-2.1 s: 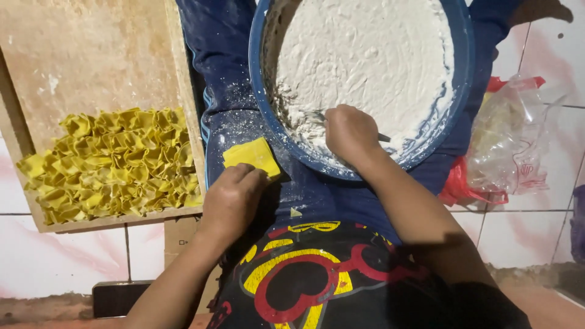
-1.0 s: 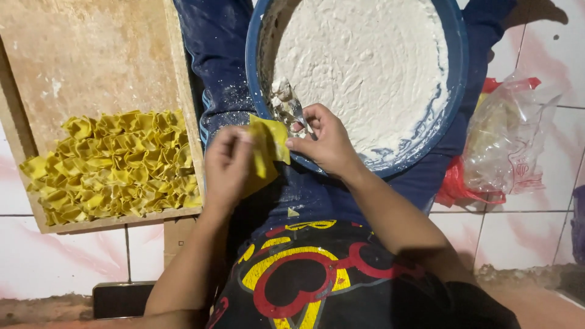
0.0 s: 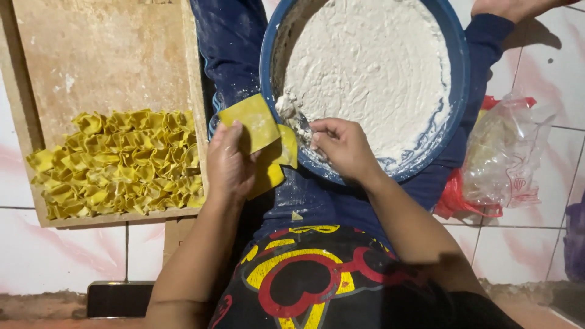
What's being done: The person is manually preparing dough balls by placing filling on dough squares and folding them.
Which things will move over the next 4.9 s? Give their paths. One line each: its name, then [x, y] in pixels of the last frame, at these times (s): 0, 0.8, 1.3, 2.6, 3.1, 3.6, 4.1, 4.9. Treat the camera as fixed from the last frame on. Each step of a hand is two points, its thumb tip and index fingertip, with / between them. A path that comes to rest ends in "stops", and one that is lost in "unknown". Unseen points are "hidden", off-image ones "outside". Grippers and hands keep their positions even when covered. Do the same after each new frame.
metal fork: [307, 128] [300, 118] [314, 129] [339, 133] [326, 162] [332, 163] [335, 164] [349, 132]
yellow dough square: [250, 123] [246, 124] [243, 118] [286, 141] [294, 160] [300, 156] [306, 159] [315, 155]
left hand: [239, 125]/[238, 116] [229, 113]/[238, 120] [211, 119]/[225, 107] [257, 117]/[278, 129] [291, 131]/[309, 143] [292, 153]/[299, 146] [302, 160]/[301, 145] [304, 164]/[302, 148]
right hand: [315, 137]/[307, 128] [312, 131]/[305, 119] [331, 136]/[321, 129] [337, 143]/[335, 127] [302, 155]/[303, 133] [307, 160]/[307, 150] [307, 161]/[308, 153] [331, 142]/[328, 147]

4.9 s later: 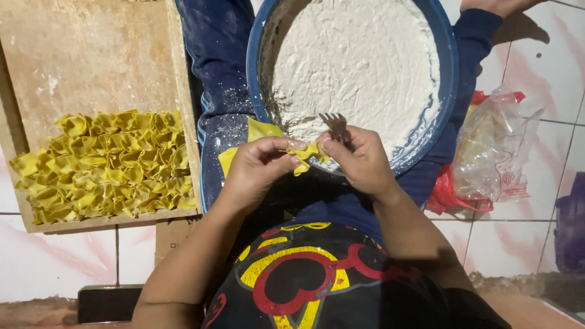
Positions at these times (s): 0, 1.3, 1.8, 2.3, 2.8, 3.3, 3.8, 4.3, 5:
metal fork: [340, 131] [368, 126] [368, 128] [360, 126] [360, 132] [335, 136] [333, 130] [317, 118] [334, 138]
yellow dough square: [307, 154] [41, 128] [43, 136] [41, 138] hidden hidden hidden hidden hidden
yellow dough square: [263, 131] [263, 131] [263, 131] [263, 131] [280, 127] [275, 123] [251, 130] [250, 126] [234, 115]
left hand: [296, 164]/[294, 147] [43, 130]/[37, 126] [42, 143]/[35, 141] [50, 146]/[30, 136] [306, 152]/[285, 130] [273, 137]/[273, 141] [231, 128]/[232, 116] [232, 122]/[237, 116] [197, 113]/[214, 105]
right hand: [323, 141]/[320, 146] [362, 141]/[356, 132] [366, 144]/[357, 132] [366, 141]/[363, 126] [371, 141]/[373, 144] [345, 136]/[340, 136] [343, 135]/[338, 135] [331, 131]/[321, 127] [347, 139]/[344, 140]

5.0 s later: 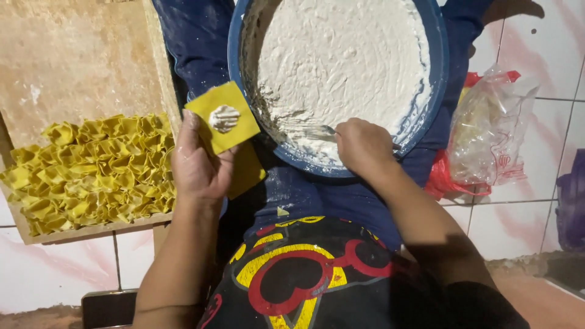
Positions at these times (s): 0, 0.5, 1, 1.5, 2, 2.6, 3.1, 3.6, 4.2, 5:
metal fork: [329, 134] [321, 124] [336, 127] [303, 159] [322, 154] [341, 133] [322, 143] [333, 131] [333, 133] [343, 132]
yellow dough square: [222, 117] [244, 121] [264, 117] [304, 142] [302, 138] [310, 144] [308, 142] [163, 139] [70, 134] hidden
yellow dough square: [247, 171] [247, 171] [247, 171] [247, 171] [247, 171] [247, 171] [247, 171] [247, 171] [247, 171] [245, 158]
left hand: [186, 116]/[204, 108] [207, 110]/[233, 103] [231, 113]/[251, 112] [286, 126]/[304, 133] [299, 145]/[303, 135] [304, 148]/[302, 132] [305, 155]/[308, 137] [155, 145]/[158, 138] [68, 138]/[63, 144] [261, 179]/[260, 176]
right hand: [342, 134]/[339, 136] [336, 133]/[329, 129] [345, 131]/[338, 123] [316, 143]/[306, 134] [319, 146]/[313, 144] [328, 135]/[325, 143] [308, 145]/[312, 140] [328, 140]/[322, 133] [330, 140]/[326, 137] [355, 137]/[354, 141]

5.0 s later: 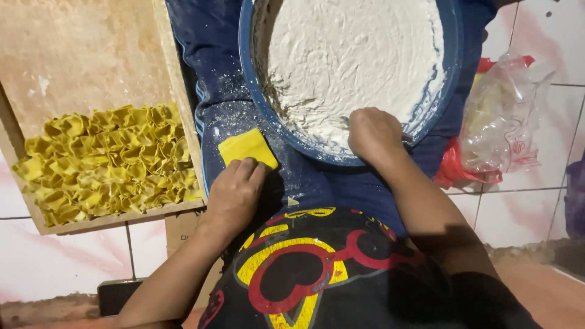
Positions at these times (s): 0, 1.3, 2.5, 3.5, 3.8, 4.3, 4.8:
metal fork: [347, 122] [303, 137] [317, 119] [313, 128] [355, 104] [353, 112] [351, 116]
yellow dough square: [248, 150] [271, 127] [295, 141] [246, 130] [47, 114] [37, 128] hidden
yellow dough square: hidden hidden [222, 165] [222, 165] [222, 165] [222, 165] [248, 144]
left hand: [265, 170]/[264, 168] [246, 116]/[266, 116] [284, 141]/[286, 131] [257, 136]/[250, 128] [57, 116]/[42, 119] [44, 134]/[37, 132] [269, 168]/[267, 165]
right hand: [360, 127]/[358, 131] [296, 141]/[295, 124] [318, 137]/[312, 124] [306, 135]/[306, 121] [351, 121]/[346, 116] [359, 129]/[352, 115] [366, 124]/[363, 122]

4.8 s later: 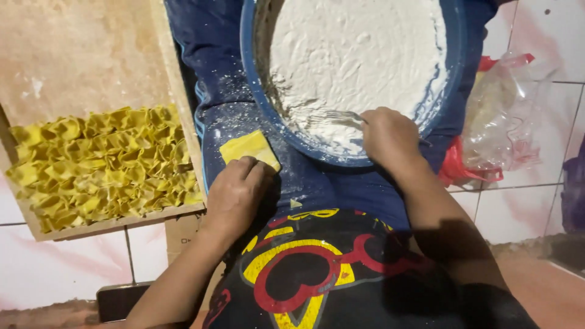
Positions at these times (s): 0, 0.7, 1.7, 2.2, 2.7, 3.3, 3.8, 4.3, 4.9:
metal fork: [352, 118] [319, 115] [297, 142] [303, 153] [329, 121] [297, 138] [330, 115] [327, 113] [320, 132]
yellow dough square: [250, 151] [241, 124] [289, 159] [290, 144] [301, 148] [280, 149] [158, 88] [160, 98] [160, 98]
yellow dough square: hidden [232, 168] [232, 168] [232, 168] [232, 168] [232, 168] [232, 168] [232, 168] [249, 157]
left hand: [270, 172]/[267, 169] [216, 122]/[215, 123] [272, 126]/[290, 125] [291, 150]/[291, 134] [292, 150]/[289, 136] [293, 155]/[295, 148] [159, 92]/[149, 89] [228, 140]/[225, 148] [269, 171]/[263, 163]
right hand: [367, 126]/[363, 124] [333, 127]/[326, 118] [302, 135]/[296, 123] [310, 140]/[300, 145] [323, 136]/[316, 134] [297, 143]/[294, 135] [326, 127]/[322, 121] [338, 120]/[334, 113] [332, 138]/[326, 137]

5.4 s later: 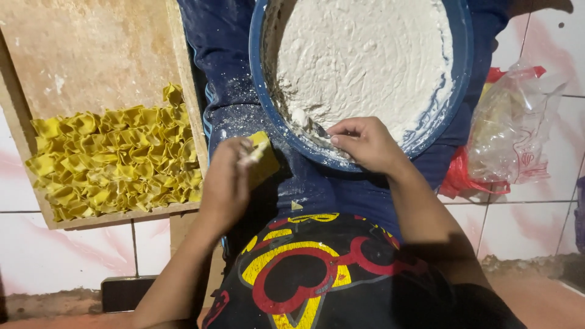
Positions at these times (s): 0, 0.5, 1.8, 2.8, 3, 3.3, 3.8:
metal fork: [321, 131] [284, 138] [311, 149] [327, 123] [325, 126] [339, 105] [353, 110]
yellow dough square: [255, 152] [263, 136] [304, 138] [319, 132] [309, 131] [191, 108] [149, 96]
left hand: [251, 156]/[247, 158] [236, 130]/[253, 122] [304, 140]/[304, 130] [312, 141]/[312, 121] [309, 144]/[304, 120] [204, 113]/[198, 104] [157, 96]/[147, 96]
right hand: [336, 144]/[329, 138] [299, 145]/[296, 136] [311, 140]/[310, 140] [318, 126]/[319, 128] [312, 129]/[313, 125] [333, 125]/[332, 115] [348, 126]/[346, 121]

